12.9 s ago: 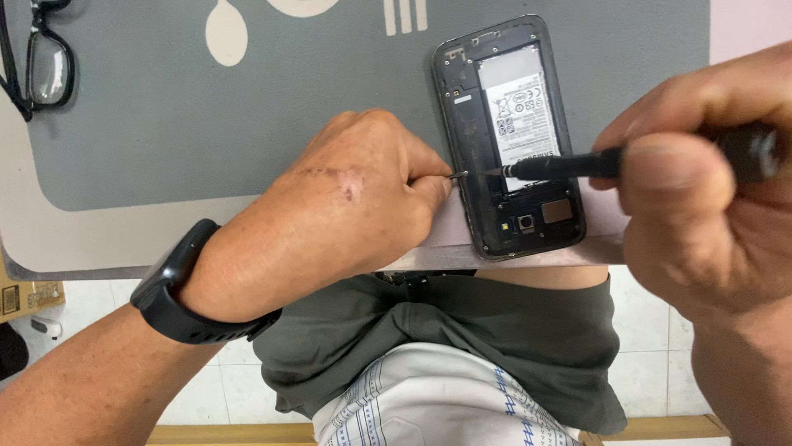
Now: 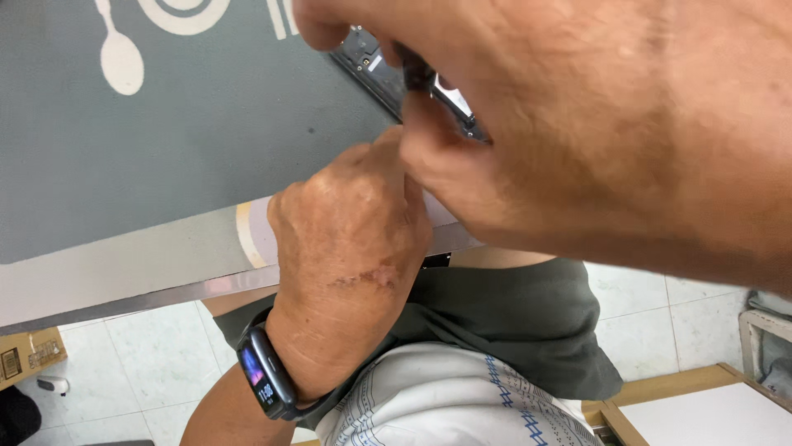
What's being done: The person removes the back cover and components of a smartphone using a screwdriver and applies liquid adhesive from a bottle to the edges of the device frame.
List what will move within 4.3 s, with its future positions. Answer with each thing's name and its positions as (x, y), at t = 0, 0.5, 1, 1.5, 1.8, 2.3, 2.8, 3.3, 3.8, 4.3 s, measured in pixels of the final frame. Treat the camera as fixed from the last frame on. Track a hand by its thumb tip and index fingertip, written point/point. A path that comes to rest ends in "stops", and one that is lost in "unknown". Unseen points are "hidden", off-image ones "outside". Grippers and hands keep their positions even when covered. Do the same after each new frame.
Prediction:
opened black smartphone with exposed battery: (402, 87) (402, 87) (439, 86) (457, 88) stops
large black precision screwdriver with silver rings: hidden hidden (522, 25) (637, 39) (645, 31) (625, 36) (621, 42) stops
small black-handled screwdriver: hidden (235, 96) (163, 50) stops
left hand: (374, 191)/(388, 201) (236, 126)/(222, 89) (417, 142)/(415, 114) (375, 163)/(392, 177) (391, 140)/(394, 153) (418, 142)/(401, 150) (371, 134)/(379, 171) (394, 126)/(396, 134) (364, 151)/(383, 181) (397, 123)/(385, 160)

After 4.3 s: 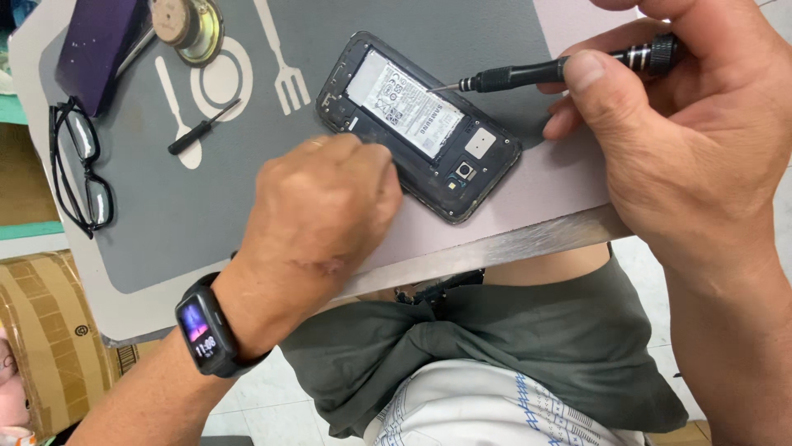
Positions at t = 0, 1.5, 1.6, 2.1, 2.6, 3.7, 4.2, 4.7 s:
opened black smartphone with exposed battery: (418, 128) (382, 175) (386, 175) (385, 178) (380, 172) (375, 169) (377, 178) (377, 178)
large black precision screwdriver with silver rings: (553, 72) (608, 98) (607, 101) (609, 105) (614, 100) (607, 96) (538, 96) (452, 111)
left hand: (370, 162)/(360, 195) (344, 152)/(346, 183) (332, 162)/(345, 183) (350, 147)/(358, 179) (366, 146)/(367, 150) (355, 152)/(372, 180) (320, 12)/(323, 26) (305, 11)/(306, 27)
right hand: (575, 50)/(601, 2) (689, 33)/outside (682, 33)/outside (675, 38)/outside (675, 36)/outside (642, 52)/outside (547, 113)/(535, 97) (465, 190)/(447, 166)

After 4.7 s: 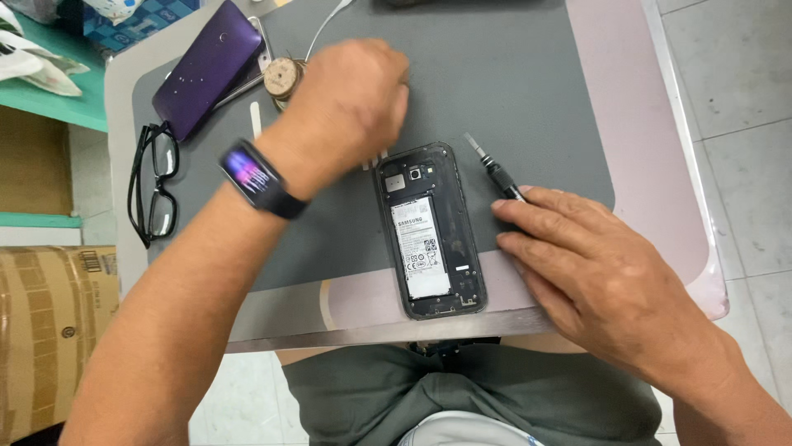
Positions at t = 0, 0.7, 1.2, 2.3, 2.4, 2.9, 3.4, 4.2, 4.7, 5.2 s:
large black precision screwdriver with silver rings: (514, 193) (528, 180) (534, 182) hidden hidden hidden hidden (530, 175) stops
translucent white glue bottle: hidden hidden outside (324, 235) (314, 274) (306, 305) (294, 292) (256, 341) (269, 297) (296, 306)
white conical glue bottle cap: hidden hidden outside (393, 169) (399, 191) (421, 158) (361, 175) (307, 231) (269, 243) (279, 252)
left hand: (386, 87)/(383, 98) (342, 81)/(314, 103) outside (320, 292)/(276, 302) (293, 357)/(296, 297) (226, 431)/(227, 395) (239, 343)/(174, 326) (205, 408)/(201, 375) (197, 372)/(177, 317) (189, 318)/(207, 341)
right hand: (516, 261)/(503, 238) (511, 247)/(509, 220) (530, 251)/(523, 230) (184, 202)/(256, 245) (160, 275)/(237, 301) (156, 320)/(225, 300) (172, 300)/(246, 331) (115, 394)/(160, 391) (226, 376)/(187, 326) (260, 367)/(239, 329)

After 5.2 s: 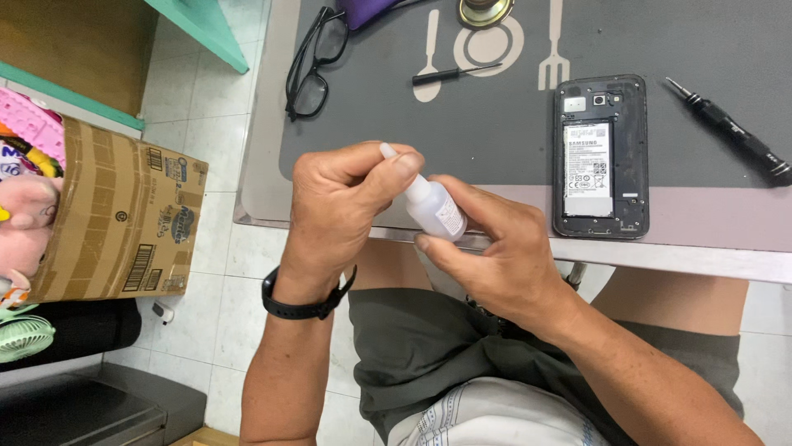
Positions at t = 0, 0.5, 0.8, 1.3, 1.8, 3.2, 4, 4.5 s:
translucent white glue bottle: (436, 209) (446, 218) (454, 223) (466, 228) (465, 223) (454, 181) (489, 193) (488, 186)
white conical glue bottle cap: (402, 170) (408, 180) (418, 180) (430, 184) (429, 180) (400, 108) (387, 144) (396, 152)
left hand: (411, 158)/(408, 189) (410, 164)/(436, 155) (422, 160)/(430, 182) (431, 177)/(451, 174) (441, 165)/(455, 171) (386, 92)/(400, 102) (387, 135)/(396, 145) (395, 134)/(389, 121)
right hand: (424, 239)/(422, 195) (444, 240)/(444, 179) (449, 239)/(445, 185) (452, 242)/(457, 184) (452, 230)/(454, 183) (435, 183)/(453, 149) (462, 208)/(484, 155) (462, 202)/(491, 156)

